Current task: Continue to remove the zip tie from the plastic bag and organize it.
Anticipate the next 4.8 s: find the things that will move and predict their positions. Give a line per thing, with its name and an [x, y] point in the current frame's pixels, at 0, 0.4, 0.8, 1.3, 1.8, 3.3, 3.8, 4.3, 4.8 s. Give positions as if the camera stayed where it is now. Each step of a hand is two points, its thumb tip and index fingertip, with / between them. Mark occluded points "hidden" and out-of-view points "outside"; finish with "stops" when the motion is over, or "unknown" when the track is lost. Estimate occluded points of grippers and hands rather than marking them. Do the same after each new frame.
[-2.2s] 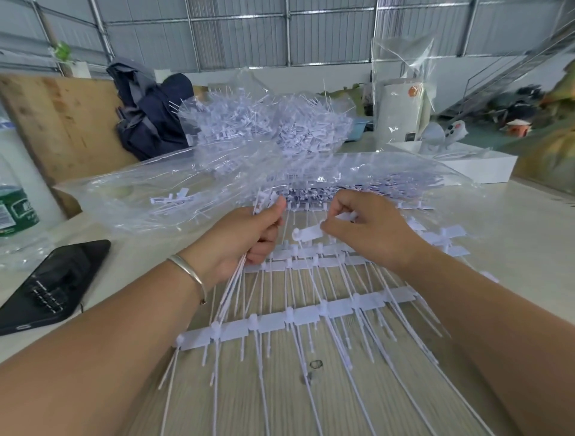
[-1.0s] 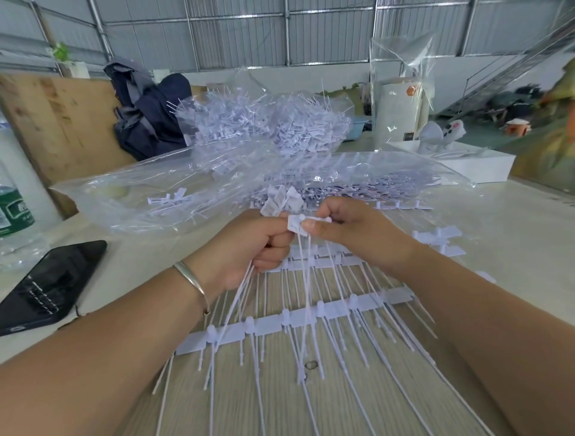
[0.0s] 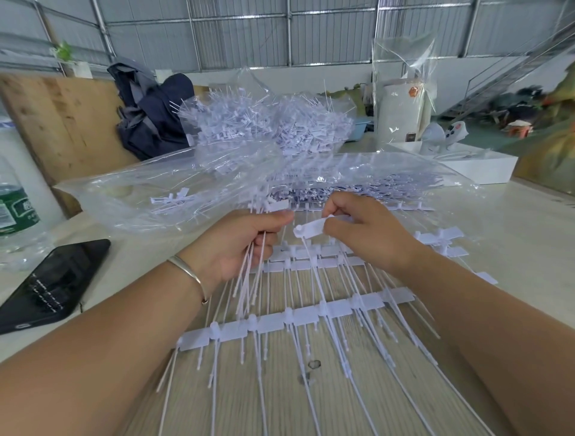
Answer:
bunch of loose white zip ties: [258, 229] [262, 231] [259, 230] [257, 226] [263, 226] [263, 230] [257, 229] [273, 232] [257, 231]
strip of joined white zip ties: [355, 222] [352, 220] [349, 216] [348, 204] [350, 211] [345, 217] [337, 209] [328, 216] [330, 205]
left hand: [295, 214]/[285, 224] [289, 204]/[291, 220] [301, 225]/[278, 228] [285, 198]/[268, 212] [297, 201]/[297, 217] [292, 198]/[295, 220] [293, 211]/[270, 218] [318, 221]/[318, 225] [292, 205]/[279, 219]
right hand: [322, 220]/[324, 223] [323, 220]/[320, 215] [311, 213]/[318, 215] [316, 196]/[340, 212] [309, 206]/[342, 220] [309, 219]/[325, 222] [322, 205]/[334, 213] [308, 227]/[313, 226] [325, 213]/[333, 208]

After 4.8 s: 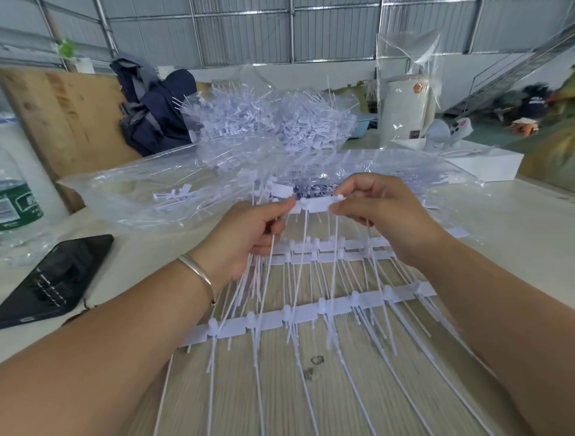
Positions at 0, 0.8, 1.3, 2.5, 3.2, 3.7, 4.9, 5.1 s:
bunch of loose white zip ties: [261, 227] [265, 227] [262, 231] [270, 229] [292, 221] [299, 219] [259, 222] [262, 220]
strip of joined white zip ties: [334, 201] [330, 221] [335, 211] [335, 209] [333, 235] [331, 242] [318, 214] [317, 202]
left hand: [295, 201]/[282, 215] [288, 213]/[286, 221] [305, 202]/[287, 213] [314, 214]/[300, 223] [316, 250]/[305, 241] [303, 244]/[290, 245] [302, 215]/[279, 224] [303, 203]/[272, 221]
right hand: [328, 209]/[337, 204] [317, 217]/[323, 224] [319, 210]/[317, 207] [327, 204]/[322, 202] [331, 224]/[329, 237] [329, 231]/[332, 246] [320, 211]/[324, 218] [319, 203]/[323, 221]

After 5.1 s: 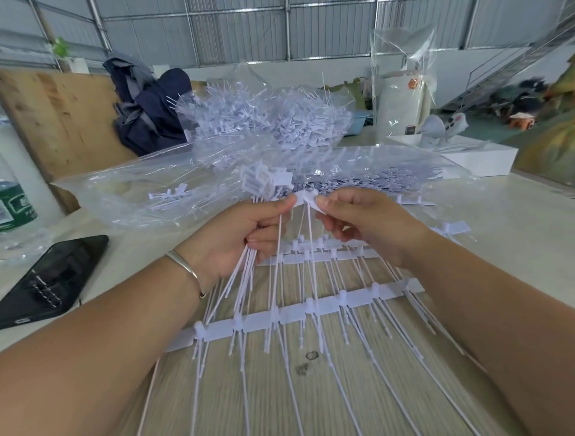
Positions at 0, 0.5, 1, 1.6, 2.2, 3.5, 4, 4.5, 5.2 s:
bunch of loose white zip ties: [256, 218] [261, 216] [257, 218] [265, 217] [291, 211] [274, 230] [255, 207] [255, 188] [214, 107]
strip of joined white zip ties: [311, 199] [308, 193] [311, 196] [313, 202] [322, 231] [328, 176] hidden hidden hidden
left hand: [297, 200]/[265, 218] [305, 195]/[296, 215] [301, 200]/[291, 214] [310, 210]/[311, 223] [304, 237]/[301, 242] [306, 191]/[316, 207] [264, 150]/[259, 187] [264, 157]/[279, 180] [226, 130]/[238, 153]
right hand: [313, 200]/[317, 217] [306, 196]/[298, 218] [325, 193]/[321, 193] [316, 197]/[318, 215] [319, 218]/[323, 238] [327, 180]/[317, 185] [271, 256]/[269, 221] [258, 267]/[260, 273] [262, 243]/[251, 251]

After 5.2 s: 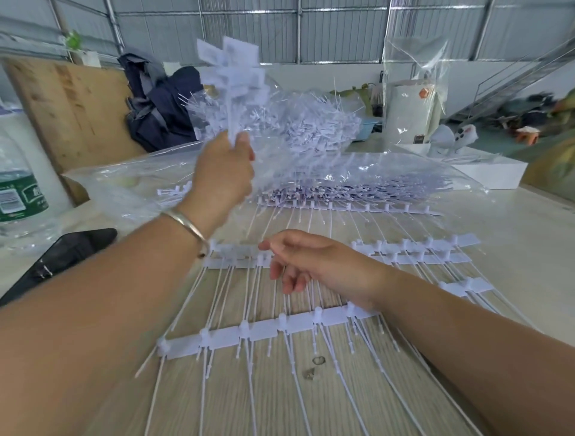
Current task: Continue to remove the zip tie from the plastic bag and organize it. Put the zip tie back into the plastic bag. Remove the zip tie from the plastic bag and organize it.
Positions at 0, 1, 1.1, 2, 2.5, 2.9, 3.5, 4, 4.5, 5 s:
bunch of loose white zip ties: [233, 108] [182, 192] stops
strip of joined white zip ties: [301, 321] [301, 321] [301, 321] [371, 146] outside [353, 183] [367, 219] [375, 219] [367, 219] [369, 221]
left hand: [241, 131]/[251, 154] [257, 187]/[273, 191] [283, 203]/[297, 210] [285, 204]/[300, 226] [289, 217]/[297, 241] [256, 169]/[291, 193] [279, 219]/[281, 215] [287, 220]/[301, 206] [316, 235]/[325, 243] [294, 209]/[283, 211]
right hand: [272, 245]/[260, 252] [328, 293]/[322, 274] [336, 322]/[322, 299] [365, 151]/[348, 149] [414, 7]/[409, 14] [364, 174]/[362, 175] [384, 211]/[370, 222] [325, 208]/[357, 228] [309, 211]/[318, 229] [319, 209]/[355, 228]

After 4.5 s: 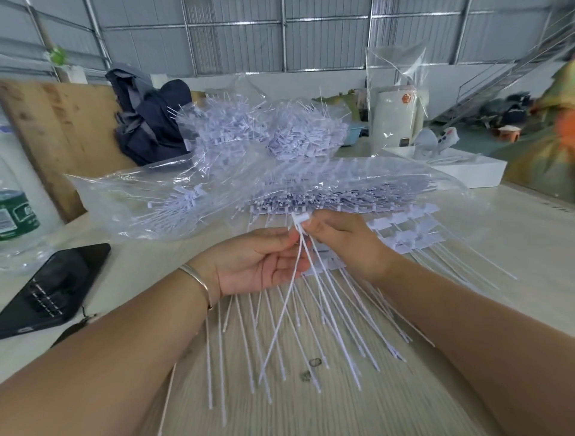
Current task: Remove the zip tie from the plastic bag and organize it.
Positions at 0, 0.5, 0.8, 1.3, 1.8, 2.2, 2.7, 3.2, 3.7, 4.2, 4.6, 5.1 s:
strip of joined white zip ties: [355, 222] [357, 224] [362, 235] [363, 237] [367, 228] [370, 232] [360, 214] [364, 213] [363, 223] [362, 224] [366, 220] [359, 229]
bunch of loose white zip ties: hidden [250, 258] [246, 266] [251, 246] [256, 229] [264, 230] [252, 234] [263, 235] [248, 243] [250, 249] [251, 248] [260, 251]
left hand: [306, 241]/[315, 247] [285, 216]/[274, 218] [278, 239]/[272, 238] [268, 225]/[266, 229] [269, 227]/[259, 226] [305, 223]/[294, 236] [288, 204]/[289, 209] [294, 200]/[297, 213] [280, 224]/[269, 220] [293, 220]/[287, 226] [290, 223]/[293, 231] [292, 235]/[298, 230]
right hand: [299, 217]/[309, 234] [309, 214]/[345, 231] [305, 236]/[347, 239] [298, 245]/[332, 244] [317, 212]/[345, 229] [306, 226]/[339, 236] [318, 195]/[343, 223] [316, 195]/[335, 220] [322, 219]/[336, 230] [316, 215]/[324, 224] [317, 203]/[347, 220] [295, 225]/[323, 237]

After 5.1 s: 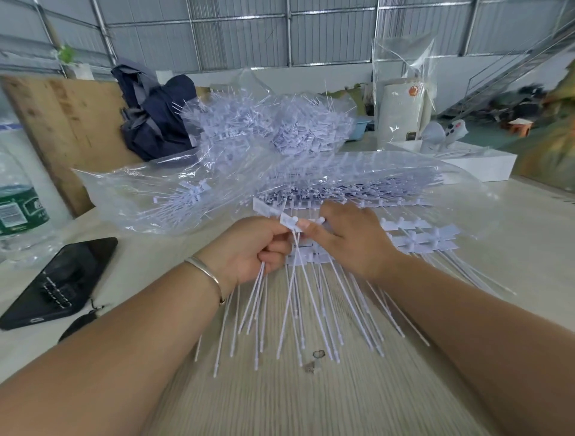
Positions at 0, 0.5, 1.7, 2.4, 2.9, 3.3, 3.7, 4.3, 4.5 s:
strip of joined white zip ties: [364, 223] [363, 223] [367, 219] [367, 215] [361, 211] [365, 221] [362, 218] stops
bunch of loose white zip ties: [264, 245] [268, 245] [262, 238] [278, 233] [260, 231] [268, 216] [261, 229] stops
left hand: [296, 229]/[303, 224] [293, 233]/[307, 239] [306, 222]/[287, 229] [315, 219]/[316, 225] [300, 212]/[288, 217] [285, 232]/[275, 236] [291, 201]/[286, 216] [307, 223]/[288, 223] [297, 222]/[290, 224]
right hand: [299, 219]/[328, 231] [306, 212]/[328, 215] [328, 208]/[329, 216] [318, 202]/[320, 225] [324, 195]/[345, 208] [326, 215]/[349, 222] [337, 209]/[336, 214] [323, 210]/[330, 213] [326, 199]/[340, 211]

